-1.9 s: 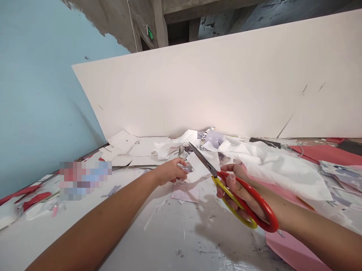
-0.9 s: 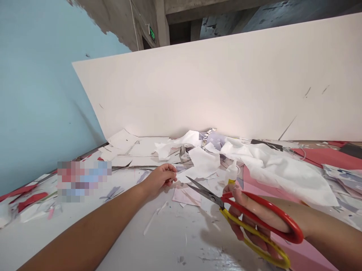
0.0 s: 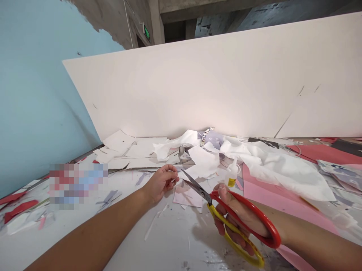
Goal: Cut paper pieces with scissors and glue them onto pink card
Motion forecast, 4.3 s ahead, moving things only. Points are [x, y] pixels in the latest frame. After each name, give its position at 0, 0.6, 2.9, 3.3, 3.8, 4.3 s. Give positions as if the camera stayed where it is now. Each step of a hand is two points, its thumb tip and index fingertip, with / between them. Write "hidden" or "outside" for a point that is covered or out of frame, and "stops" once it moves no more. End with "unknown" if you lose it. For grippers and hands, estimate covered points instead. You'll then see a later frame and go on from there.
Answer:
red and yellow scissors: [226, 209] [224, 209] hidden [244, 208] [230, 201] [222, 196]
small white paper piece: [183, 175] [183, 176] [191, 176] [188, 174] [187, 171] [186, 169]
left hand: [177, 175]/[175, 172] [177, 175]/[174, 173] [184, 177]/[181, 179] [183, 175]/[180, 176] [181, 172]/[178, 172] [180, 171]/[177, 171]

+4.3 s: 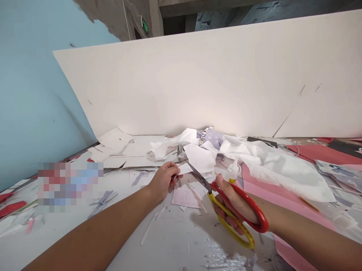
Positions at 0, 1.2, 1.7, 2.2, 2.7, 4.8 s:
red and yellow scissors: [224, 199] [222, 197] [218, 190] [233, 190] [233, 190] [227, 197]
small white paper piece: [184, 169] [183, 172] [193, 181] [206, 195] [202, 197] [187, 175]
left hand: [179, 171]/[175, 171] [179, 173]/[175, 172] [188, 177]/[188, 177] [178, 173]/[179, 176] [197, 190]/[197, 191] [185, 172]/[179, 176]
right hand: [215, 172]/[225, 212] [208, 182]/[223, 205] [225, 196]/[222, 192] [204, 194]/[212, 200] [202, 196]/[207, 199] [228, 209]/[243, 205]

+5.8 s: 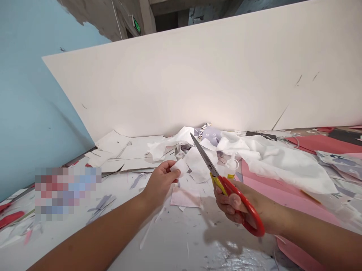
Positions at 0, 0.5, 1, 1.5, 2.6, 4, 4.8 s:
red and yellow scissors: [225, 188] [231, 192] [229, 203] [227, 206] stops
small white paper piece: [180, 168] [182, 163] [180, 160] [186, 166] stops
left hand: [180, 170]/[180, 167] [181, 162]/[180, 168] [179, 160]/[179, 166] [184, 164]/[182, 170] [182, 166]/[181, 169] stops
right hand: [227, 197]/[226, 197] [214, 194]/[213, 193] [230, 207]/[210, 203] [223, 214]/[215, 214] [218, 207]/[214, 214] [215, 208]/[213, 214] [213, 208]/[212, 214]

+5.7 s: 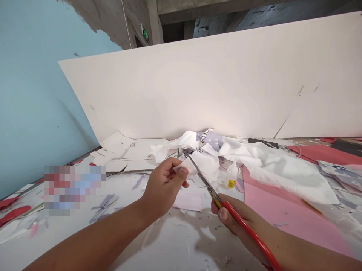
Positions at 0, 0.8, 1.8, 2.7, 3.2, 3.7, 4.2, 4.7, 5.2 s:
small white paper piece: [187, 167] [187, 167] [187, 168] [190, 172] [191, 173] [191, 173] [190, 174] [190, 173] [208, 208]
left hand: [186, 167]/[185, 173] [183, 163]/[181, 175] [183, 164]/[180, 176] [187, 168]/[185, 179] [188, 169]/[185, 180] [188, 169]/[185, 180] [187, 169]/[185, 179] [188, 170]/[186, 180] [207, 198]/[203, 209]

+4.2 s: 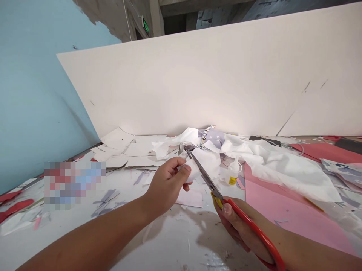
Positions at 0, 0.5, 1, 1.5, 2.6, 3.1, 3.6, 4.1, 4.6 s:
red and yellow scissors: [228, 206] [228, 203] [230, 196] [230, 199] [229, 197] stops
small white paper piece: [192, 170] [192, 169] [209, 204] [201, 195] [185, 194] stops
left hand: [188, 165]/[187, 175] [189, 166]/[187, 177] [209, 194]/[204, 206] [198, 184]/[194, 193] [182, 193]/[182, 191] [183, 179]/[176, 184] [181, 190]/[182, 191] [189, 197]/[189, 192] [183, 193]/[185, 192]
right hand: [222, 202]/[234, 228] [221, 195]/[230, 224] [211, 205]/[222, 208] [213, 207]/[224, 215] [215, 204]/[222, 214] stops

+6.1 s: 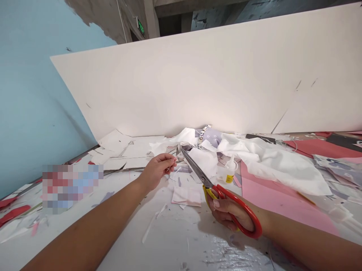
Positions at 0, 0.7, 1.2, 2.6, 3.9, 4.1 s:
red and yellow scissors: [219, 194] [222, 193] [222, 191] [219, 189] [249, 182] [244, 182]
small white paper piece: [180, 194] [180, 194] [185, 195] [203, 199] [211, 186] [216, 194]
left hand: [173, 160]/[175, 162] [172, 180]/[182, 182] [178, 195]/[185, 191] [206, 207]/[201, 196] [219, 186]/[218, 199] [210, 193]/[209, 197]
right hand: [211, 202]/[220, 211] [213, 203]/[224, 211] [213, 202]/[222, 209] [208, 197]/[218, 194] [220, 186]/[224, 184] [222, 192]/[223, 184]

